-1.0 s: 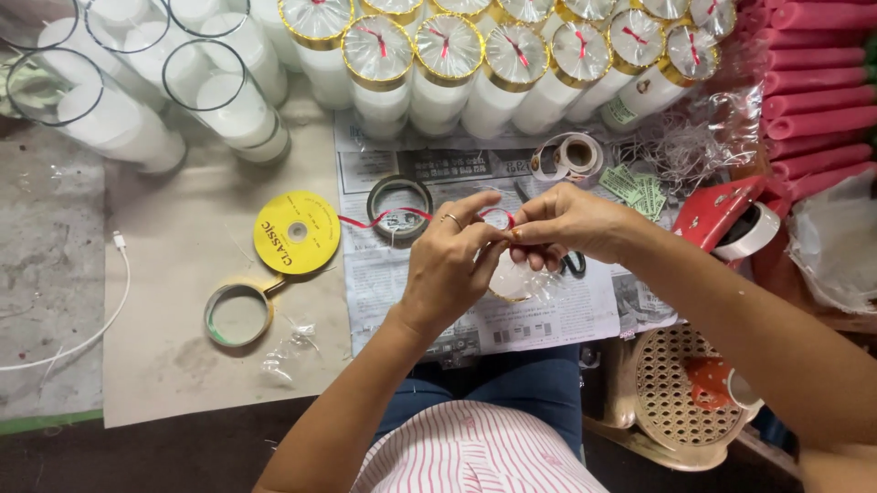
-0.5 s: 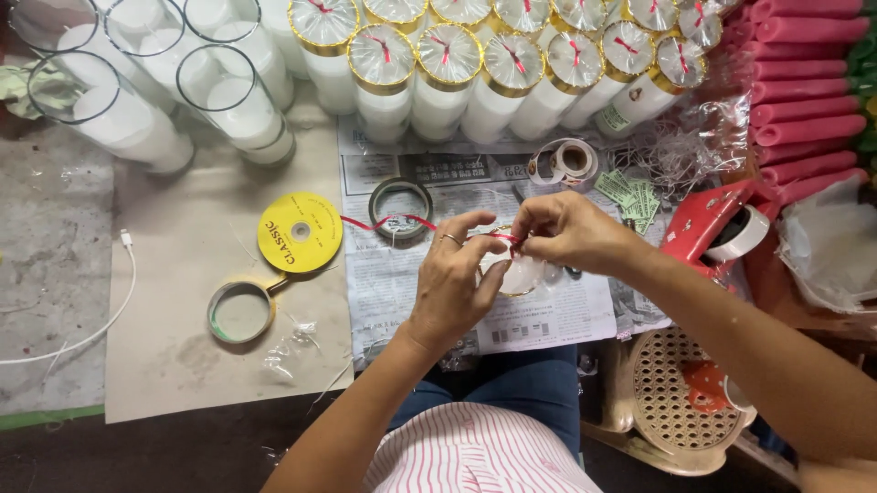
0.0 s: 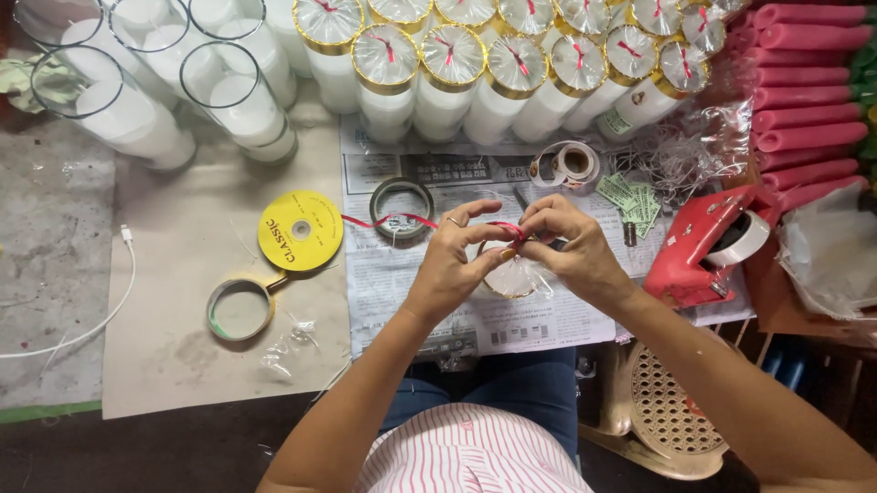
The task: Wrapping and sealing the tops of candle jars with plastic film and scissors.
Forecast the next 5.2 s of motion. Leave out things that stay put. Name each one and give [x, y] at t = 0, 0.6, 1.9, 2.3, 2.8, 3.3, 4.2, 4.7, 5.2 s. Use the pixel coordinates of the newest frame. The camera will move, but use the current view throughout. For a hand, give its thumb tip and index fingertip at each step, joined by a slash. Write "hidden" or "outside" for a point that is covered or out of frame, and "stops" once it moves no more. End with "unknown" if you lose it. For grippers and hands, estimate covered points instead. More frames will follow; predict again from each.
gold-rimmed wrapped candle jar: [514, 271] [514, 271] [514, 271] [514, 271] [514, 271] [514, 271] [514, 271] [525, 248] [354, 128]
black-handled scissors: hidden hidden [586, 271] [538, 322] [528, 280] [625, 307] [589, 229] [550, 277] [545, 249]
red ribbon: [422, 220] [422, 210] [410, 217] [407, 215] [409, 216] [399, 248] stops
left hand: [512, 253]/[515, 237] [513, 246]/[505, 260] [512, 245]/[513, 221] [501, 234]/[489, 240] [497, 233]/[491, 239] [555, 241]/[547, 228] [572, 235]/[567, 239] [541, 285]/[503, 210] [402, 150]/[314, 104]
right hand: [515, 250]/[515, 239] [513, 223]/[507, 218] [579, 306]/[579, 265] [566, 359]/[521, 328] [539, 316]/[520, 293] [618, 359]/[625, 303] [610, 261]/[600, 220] [555, 283]/[555, 244] [551, 286]/[562, 258]

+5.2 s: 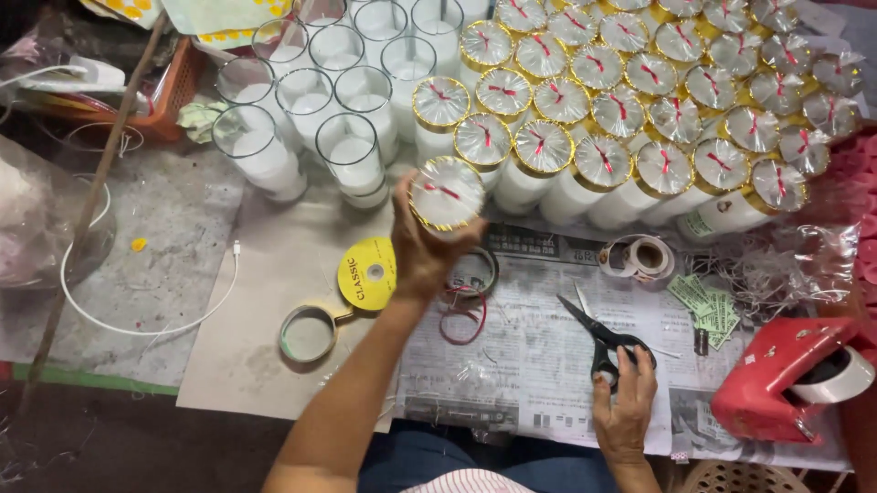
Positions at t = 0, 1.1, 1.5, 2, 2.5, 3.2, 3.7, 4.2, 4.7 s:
gold-rimmed wrapped candle jar: [445, 200] [424, 166] stops
open glass candle jar: [260, 152] [260, 152] [265, 166] [450, 332] [557, 340] [555, 330] [555, 330] [560, 314] [552, 342]
small green paper label: hidden hidden hidden hidden hidden [688, 292] [715, 290] [661, 357] [558, 387]
left hand: [483, 225]/[417, 176] [309, 206]/[278, 203] [303, 170]/[226, 170] [476, 348]/[434, 285] [564, 370]/[538, 303] [451, 356]/[452, 325] [496, 355]/[497, 332] [569, 369]/[546, 307] [550, 353]/[556, 332]
right hand: [605, 377]/[620, 350] [601, 370]/[611, 350] [601, 370]/[611, 351] [597, 370]/[611, 352] [596, 366]/[613, 348] [689, 306]/[705, 290] [746, 300]/[739, 295] [679, 373]/[696, 355] [577, 401]/[578, 400]

